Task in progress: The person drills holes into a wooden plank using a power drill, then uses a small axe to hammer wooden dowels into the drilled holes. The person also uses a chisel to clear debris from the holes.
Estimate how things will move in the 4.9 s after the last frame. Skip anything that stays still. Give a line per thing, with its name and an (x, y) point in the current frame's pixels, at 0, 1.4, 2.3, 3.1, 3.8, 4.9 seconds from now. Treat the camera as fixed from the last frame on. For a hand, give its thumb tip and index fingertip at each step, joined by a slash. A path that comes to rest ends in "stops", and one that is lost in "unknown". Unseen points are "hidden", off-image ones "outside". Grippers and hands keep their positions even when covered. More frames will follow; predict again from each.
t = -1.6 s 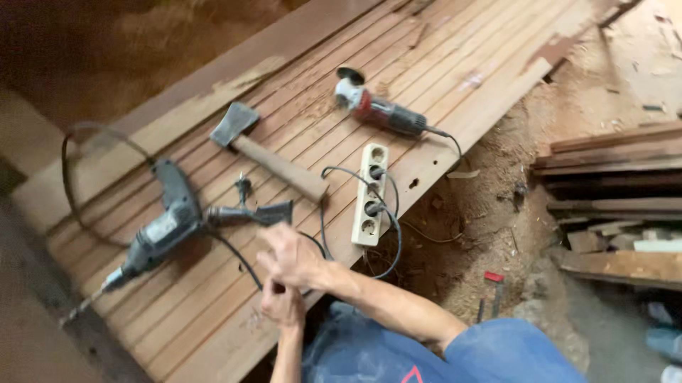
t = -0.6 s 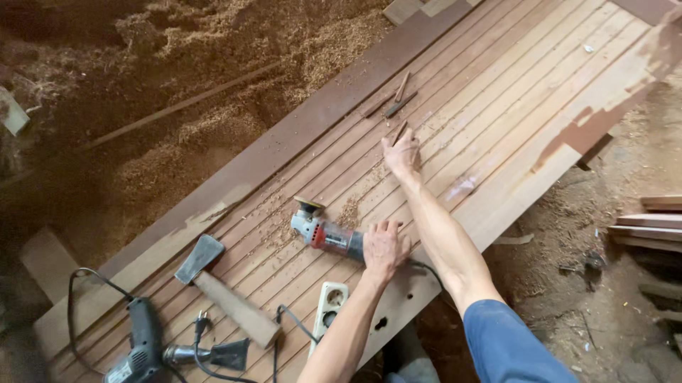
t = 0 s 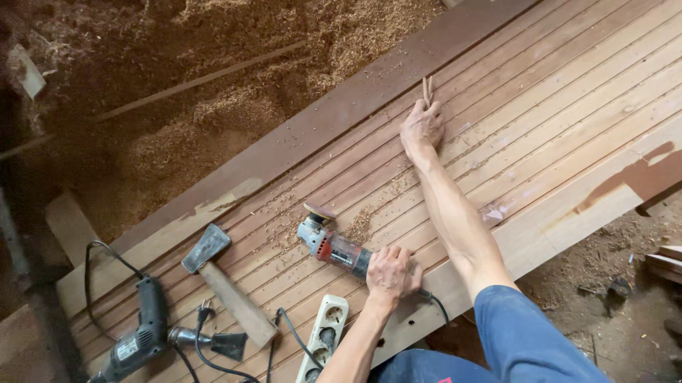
small axe with wooden handle: (226, 285) (226, 285) (226, 285) (170, 316) outside outside
bunch of wooden dowels: (427, 94) outside outside hidden hidden hidden
left hand: (417, 266)/(410, 258) outside outside outside outside outside
right hand: (413, 117)/(424, 108) outside outside (191, 329)/(199, 319) outside outside

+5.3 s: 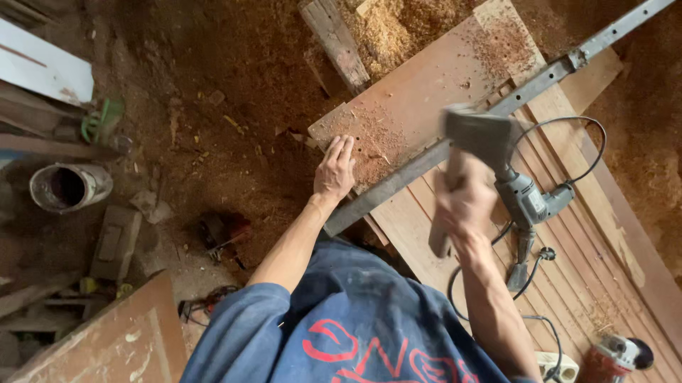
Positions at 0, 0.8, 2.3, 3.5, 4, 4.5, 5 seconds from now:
small axe with wooden handle: (467, 160) (396, 168) (453, 217) (446, 156) (463, 163) (422, 164) (388, 159)
left hand: (353, 157)/(350, 136) (351, 161)/(351, 141) (361, 139)/(360, 133) (343, 147)/(335, 128) (345, 149)/(340, 131) stops
right hand: (440, 179)/(452, 167) (392, 185)/(402, 177) (438, 223)/(441, 225) (398, 165)/(405, 161) (407, 159)/(419, 151) (397, 171)/(397, 156) (387, 181)/(400, 177)

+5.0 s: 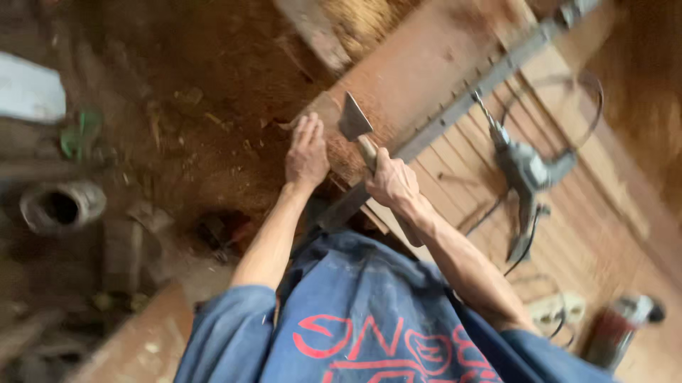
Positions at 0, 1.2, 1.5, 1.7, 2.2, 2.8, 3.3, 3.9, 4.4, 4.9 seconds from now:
small axe with wooden handle: (367, 147) (481, 234) (430, 187) (412, 168) (395, 149) (374, 156) (375, 153) (372, 148) (375, 150) (378, 161)
wooden dowel: hidden (350, 144) (330, 120) (329, 125) (336, 119) (342, 131) (334, 129) stops
left hand: (321, 141)/(318, 122) (351, 153)/(350, 144) (336, 123)/(331, 121) (336, 127)/(331, 125) (343, 130)/(336, 131) (343, 136)/(338, 128) (322, 140)/(316, 124) (322, 138)/(318, 122) (328, 139)/(320, 119) (343, 144)/(333, 119)
right hand: (367, 170)/(381, 164) (461, 243)/(467, 246) (414, 206)/(424, 205) (396, 188)/(405, 187) (379, 172)/(390, 162) (369, 172)/(383, 160) (380, 170)/(385, 158) (372, 175)/(384, 163) (372, 165)/(386, 155) (378, 181)/(386, 166)

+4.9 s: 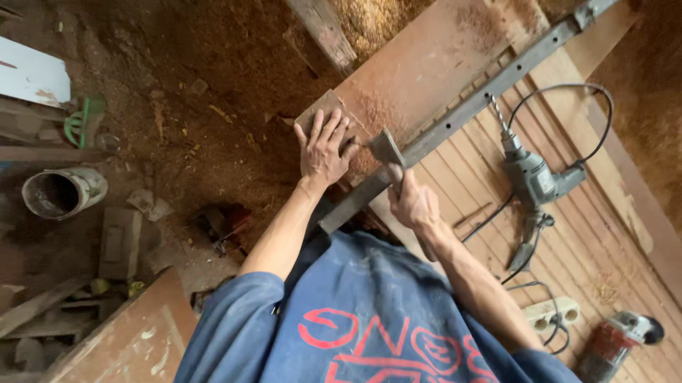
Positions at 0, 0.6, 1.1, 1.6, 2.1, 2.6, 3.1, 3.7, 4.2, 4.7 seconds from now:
small axe with wooden handle: (392, 168) (415, 195) (487, 267) (500, 195) (513, 82) outside outside outside outside outside
wooden dowel: (472, 215) (472, 215) (490, 128) (513, 22) outside outside outside stops
left hand: (356, 149)/(347, 123) (356, 145)/(354, 129) (463, 206)/(465, 198) (486, 22)/(474, 32) outside outside (441, 11)/outside (418, 20)/outside (419, 15)/outside (416, 10)/outside
right hand: (391, 188)/(400, 174) (408, 215)/(420, 194) (464, 274)/(480, 264) (477, 200)/(480, 202) (483, 87)/(486, 93) outside/(505, 0) outside outside outside/(523, 4) (477, 1)/(493, 8)

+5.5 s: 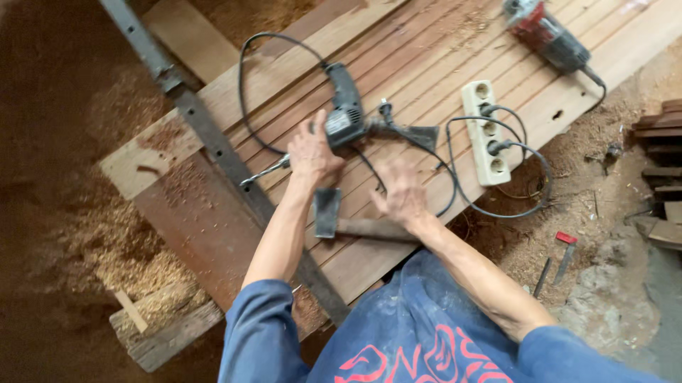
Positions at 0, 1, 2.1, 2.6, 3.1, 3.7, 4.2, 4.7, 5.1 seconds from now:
gray power drill: (337, 123) (666, 207) (516, 311) (492, 267) (497, 264) (497, 264) (497, 264) hidden hidden
bunch of wooden dowels: hidden hidden hidden (439, 250) (439, 250) (441, 238) (446, 267) (453, 251) (331, 172)
left hand: (337, 158)/(319, 109) (560, 242)/(584, 198) (436, 277)/(430, 266) (433, 267)/(426, 260) (428, 271)/(420, 266) (432, 266)/(425, 261) (445, 275)/(435, 271) (439, 237)/(442, 237) (323, 154)/(304, 154)
right hand: (372, 196)/(383, 168) (606, 228)/(555, 175) (469, 304)/(479, 309) (457, 277)/(475, 273) (440, 256)/(444, 250) (439, 250)/(442, 244) (445, 271)/(441, 272) (477, 265)/(474, 247) (367, 177)/(364, 170)

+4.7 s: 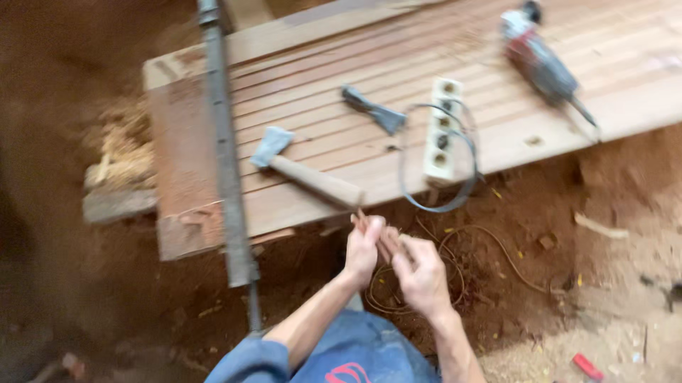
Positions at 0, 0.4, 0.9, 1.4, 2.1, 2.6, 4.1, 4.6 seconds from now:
small axe with wooden handle: (300, 172) (300, 172) (289, 151) (313, 150) (258, 81) (229, 59) outside (223, 30)
bunch of wooden dowels: (375, 234) (295, 123) (271, 76) stops
wooden dowel: hidden hidden (197, 85) (175, 46) stops
left hand: (379, 225)/(386, 229) (299, 110)/(290, 111) (245, 109)/(249, 108) (212, 68)/(209, 68) (225, 76)/(221, 72) (226, 77)/(222, 71) (239, 115)/(232, 111) (240, 114)/(235, 111)
right hand: (395, 260)/(401, 239) (313, 129)/(316, 124) (275, 132)/(283, 130) (287, 145)/(295, 147) (231, 88)/(246, 73) (221, 67)/(218, 47) (197, 5)/outside (225, 45)/(226, 38)

